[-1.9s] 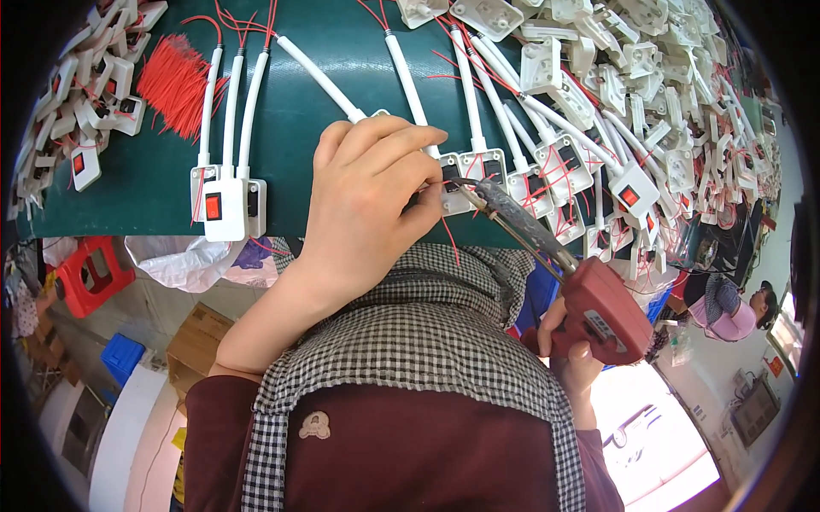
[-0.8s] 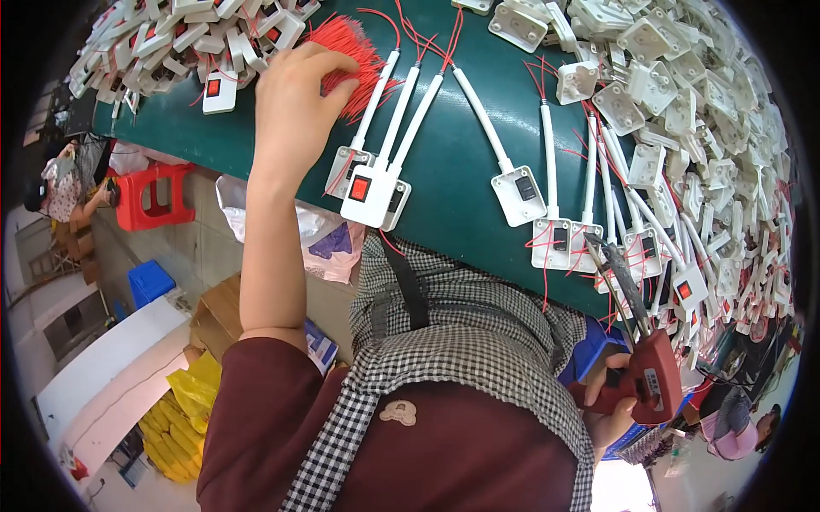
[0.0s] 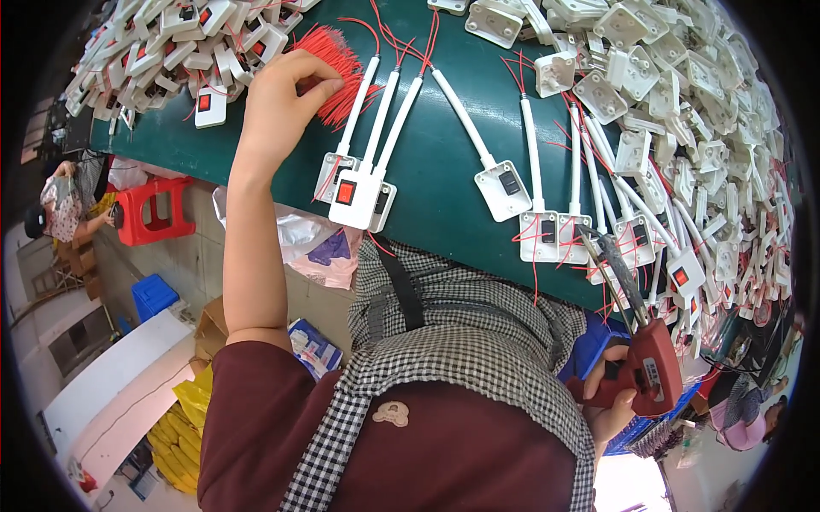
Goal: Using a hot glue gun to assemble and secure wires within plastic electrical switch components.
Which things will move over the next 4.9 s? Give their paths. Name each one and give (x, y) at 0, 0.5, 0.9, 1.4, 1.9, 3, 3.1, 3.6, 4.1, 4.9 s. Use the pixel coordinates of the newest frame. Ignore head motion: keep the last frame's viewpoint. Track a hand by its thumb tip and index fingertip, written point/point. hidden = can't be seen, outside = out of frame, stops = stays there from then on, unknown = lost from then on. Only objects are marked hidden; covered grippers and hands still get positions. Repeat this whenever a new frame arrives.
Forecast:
red soldering gun: (647, 355) (645, 349) (645, 352) (636, 364) stops
short red wire: (343, 82) (332, 67) (389, 101) (470, 162) (544, 232) (533, 243) (529, 243) (535, 247) (533, 244) (528, 246)
left hand: (332, 83)/(330, 77) (316, 67)/(322, 59) (418, 142)/(416, 133) (525, 236)/(535, 230) (516, 251)/(533, 235) (511, 249)/(523, 234) (506, 251)/(524, 233) (519, 239)/(532, 232) (516, 241)/(529, 234) (515, 244)/(527, 237)
right hand: (640, 391)/(617, 349) (631, 396)/(624, 332) (632, 394)/(621, 336) (616, 406)/(611, 344) (617, 409)/(612, 346) (615, 405)/(594, 357) (616, 406)/(597, 356) (617, 407)/(599, 350) (619, 401)/(591, 355) (620, 404)/(607, 342)

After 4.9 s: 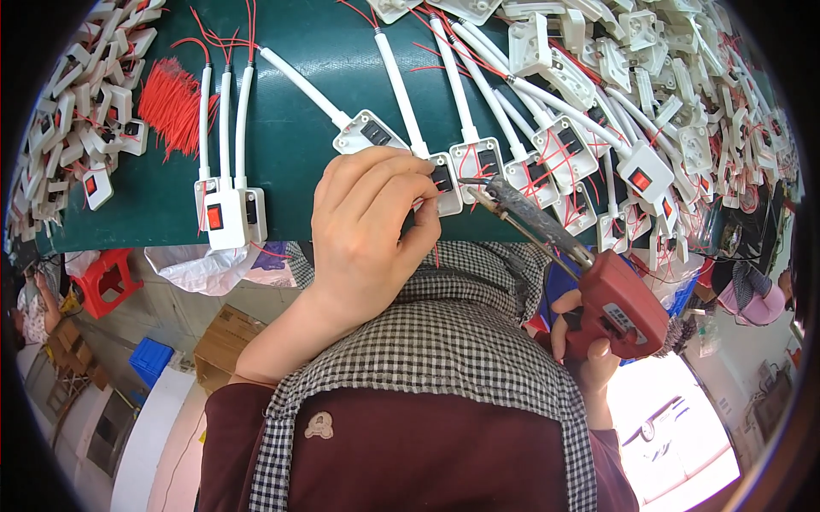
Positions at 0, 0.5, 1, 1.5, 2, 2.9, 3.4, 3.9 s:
red soldering gun: (614, 294) (624, 290) (647, 226) (491, 74) (518, 97) (514, 99) (514, 98) (508, 95)
short red wire: (425, 201) (398, 227) stops
left hand: (415, 201)/(421, 191) (355, 187)/(358, 106) (234, 55)/(222, 47) (223, 58)/(230, 38) (239, 41)/(246, 38) (248, 49)/(263, 33) (250, 49)/(253, 40) (243, 58)/(276, 16)
right hand: (601, 351)/(572, 274) (621, 348)/(582, 285) (647, 297)/(596, 205) (509, 104)/(444, 64) (536, 128)/(474, 67) (528, 128)/(463, 69) (527, 128)/(466, 71) (518, 125)/(461, 70)

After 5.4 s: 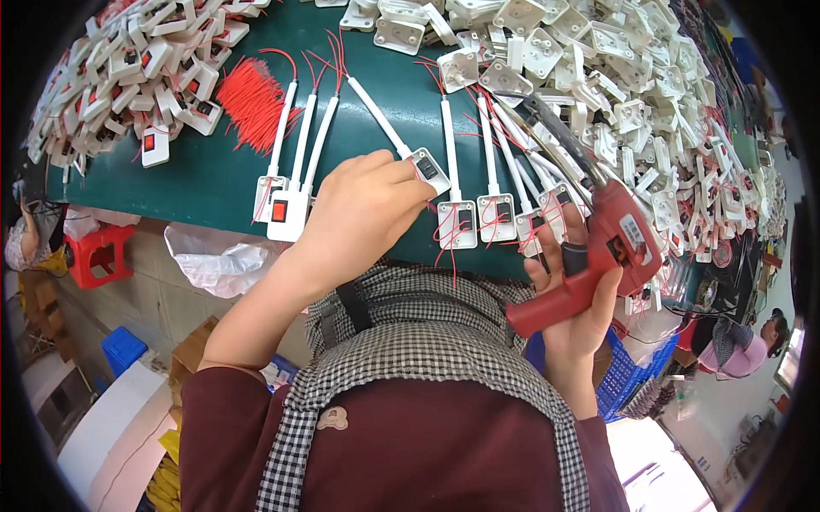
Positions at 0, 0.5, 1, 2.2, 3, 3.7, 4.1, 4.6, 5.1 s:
red soldering gun: (619, 233) (623, 237) (628, 257) (577, 280) (595, 278) (662, 302) (651, 302) (646, 307) (640, 315)
white switch housing with tube: (425, 172) (428, 175) (421, 191) (415, 191) (417, 189) (489, 201) (489, 209) stops
white switch housing with tube: (287, 215) (287, 215) (287, 215) (287, 215) (287, 215) (287, 215) (288, 209) (414, 221) (403, 221)
left hand: (414, 202)/(423, 191) (413, 196)/(419, 187) (418, 210)/(419, 203) (413, 205)/(410, 196) (413, 203)/(407, 193) (487, 232)/(489, 205) (300, 217)/(285, 173) (401, 217)/(405, 181) (391, 269)/(402, 255)
right hand: (619, 266)/(583, 206) (630, 276)/(589, 220) (628, 310)/(590, 246) (562, 332)/(538, 283) (590, 325)/(568, 265) (652, 338)/(626, 291) (640, 344)/(624, 285) (635, 348)/(617, 289) (627, 359)/(615, 292)

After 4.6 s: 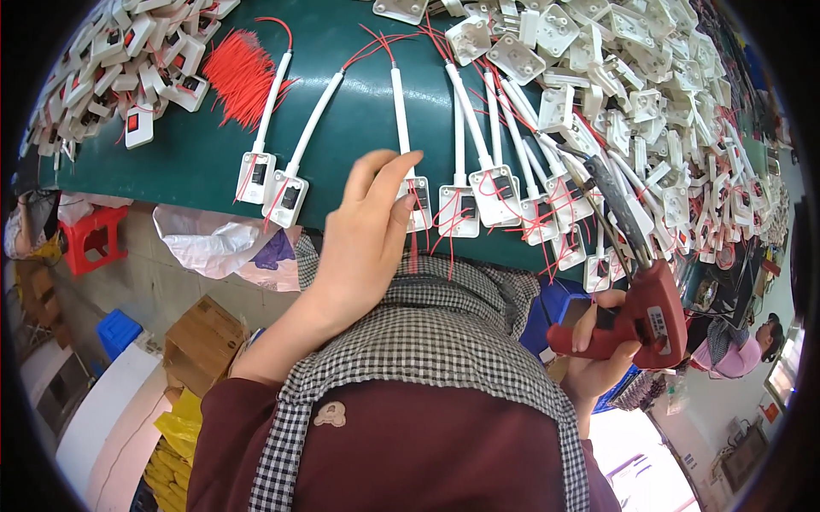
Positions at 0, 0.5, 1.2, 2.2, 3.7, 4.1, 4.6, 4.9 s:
red soldering gun: (652, 307) (646, 315) (593, 289) (578, 281) (634, 306) stops
white switch housing with tube: (413, 202) (401, 202) (410, 185) (417, 193) (449, 184) stops
white switch housing with tube: (284, 198) (284, 198) (284, 198) (284, 198) (301, 179) (395, 209) (403, 209) (402, 209)
left hand: (398, 197)/(404, 158) (386, 252)/(398, 238) (395, 187)/(388, 176) (402, 199)/(397, 187) (319, 164)/(316, 126) (365, 183)/(369, 160) (391, 241)/(394, 225) (375, 206)/(382, 195)
right hand: (639, 350)/(623, 286) (631, 361)/(620, 287) (584, 345)/(560, 272) (572, 326)/(543, 285) (625, 350)/(599, 295) (626, 351)/(598, 297) (623, 353)/(595, 297) (620, 356)/(598, 293)

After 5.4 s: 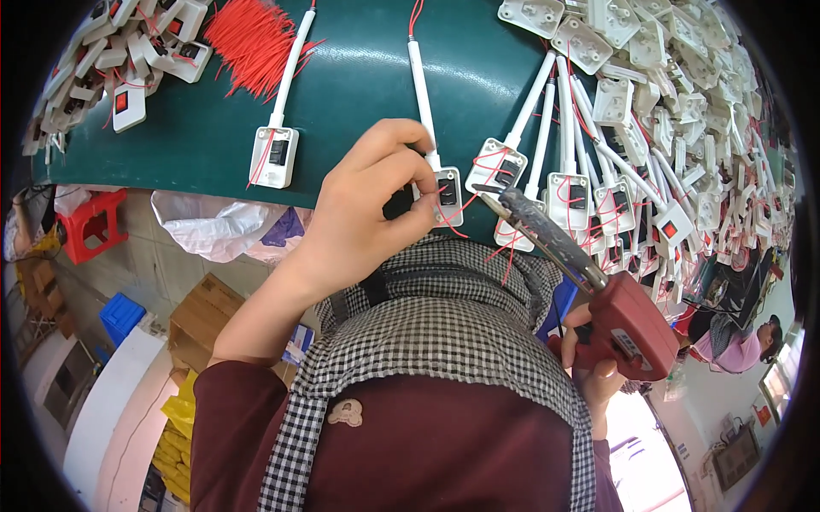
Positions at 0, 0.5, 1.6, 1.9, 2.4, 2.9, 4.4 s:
red soldering gun: (624, 317) (611, 302) (626, 295) (628, 292) (636, 291) (638, 299) (609, 284)
white switch housing with tube: (445, 197) (446, 198) (448, 198) (448, 197) (438, 197) (438, 197) (429, 178)
short red wire: hidden hidden hidden hidden hidden (269, 50) (438, 209)
left hand: (423, 200)/(418, 190) (417, 204)/(417, 195) (421, 201)/(417, 190) (424, 202)/(421, 191) (261, 61)/(258, 48) (254, 58)/(259, 49) (398, 186)/(401, 178)
right hand: (614, 375)/(586, 291) (603, 363)/(573, 289) (621, 350)/(590, 274) (624, 347)/(589, 278) (632, 348)/(604, 271) (632, 353)/(602, 280) (607, 341)/(568, 265)

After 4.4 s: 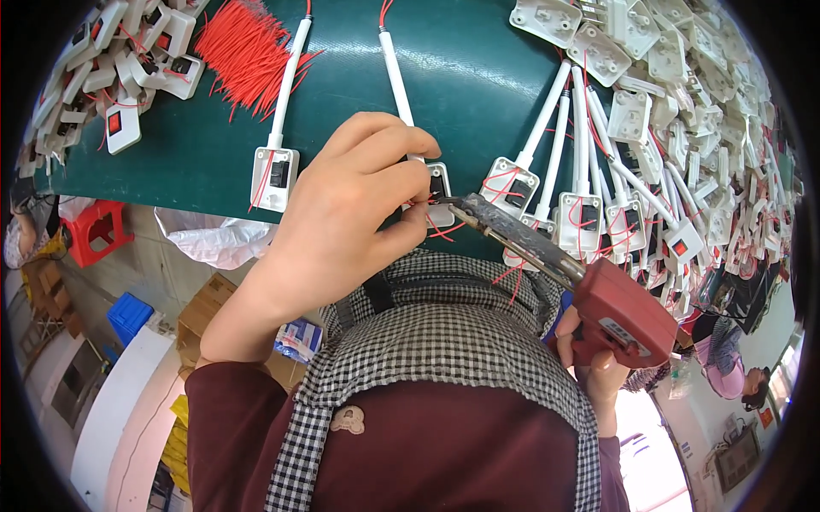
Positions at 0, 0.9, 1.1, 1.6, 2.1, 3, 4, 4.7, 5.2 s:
red soldering gun: (616, 305) (629, 297) (634, 297) (640, 304) (676, 310) (669, 311) (639, 313) (643, 318) (613, 312)
white switch housing with tube: (437, 195) (438, 193) (436, 194) (445, 189) (469, 145) (452, 150) stops
white switch housing with tube: (273, 178) (273, 178) (273, 178) (273, 178) (273, 178) (406, 179) (407, 189) (410, 196) (421, 195)
short red wire: (446, 229) (454, 225) (454, 226) (457, 223) (445, 199) (421, 155) stops
left hand: (405, 205)/(408, 199) (406, 204)/(406, 199) (408, 203)/(408, 199) (424, 196)/(424, 192) (464, 151)/(472, 122) (375, 214)/(391, 197) (387, 194)/(382, 183) (390, 204)/(395, 199) (394, 200)/(394, 191)
right hand: (610, 365)/(577, 281) (621, 354)/(589, 279) (628, 361)/(593, 276) (639, 357)/(598, 295) (665, 359)/(640, 295) (654, 365)/(639, 290) (630, 373)/(581, 305) (618, 383)/(596, 290) (590, 378)/(576, 285)

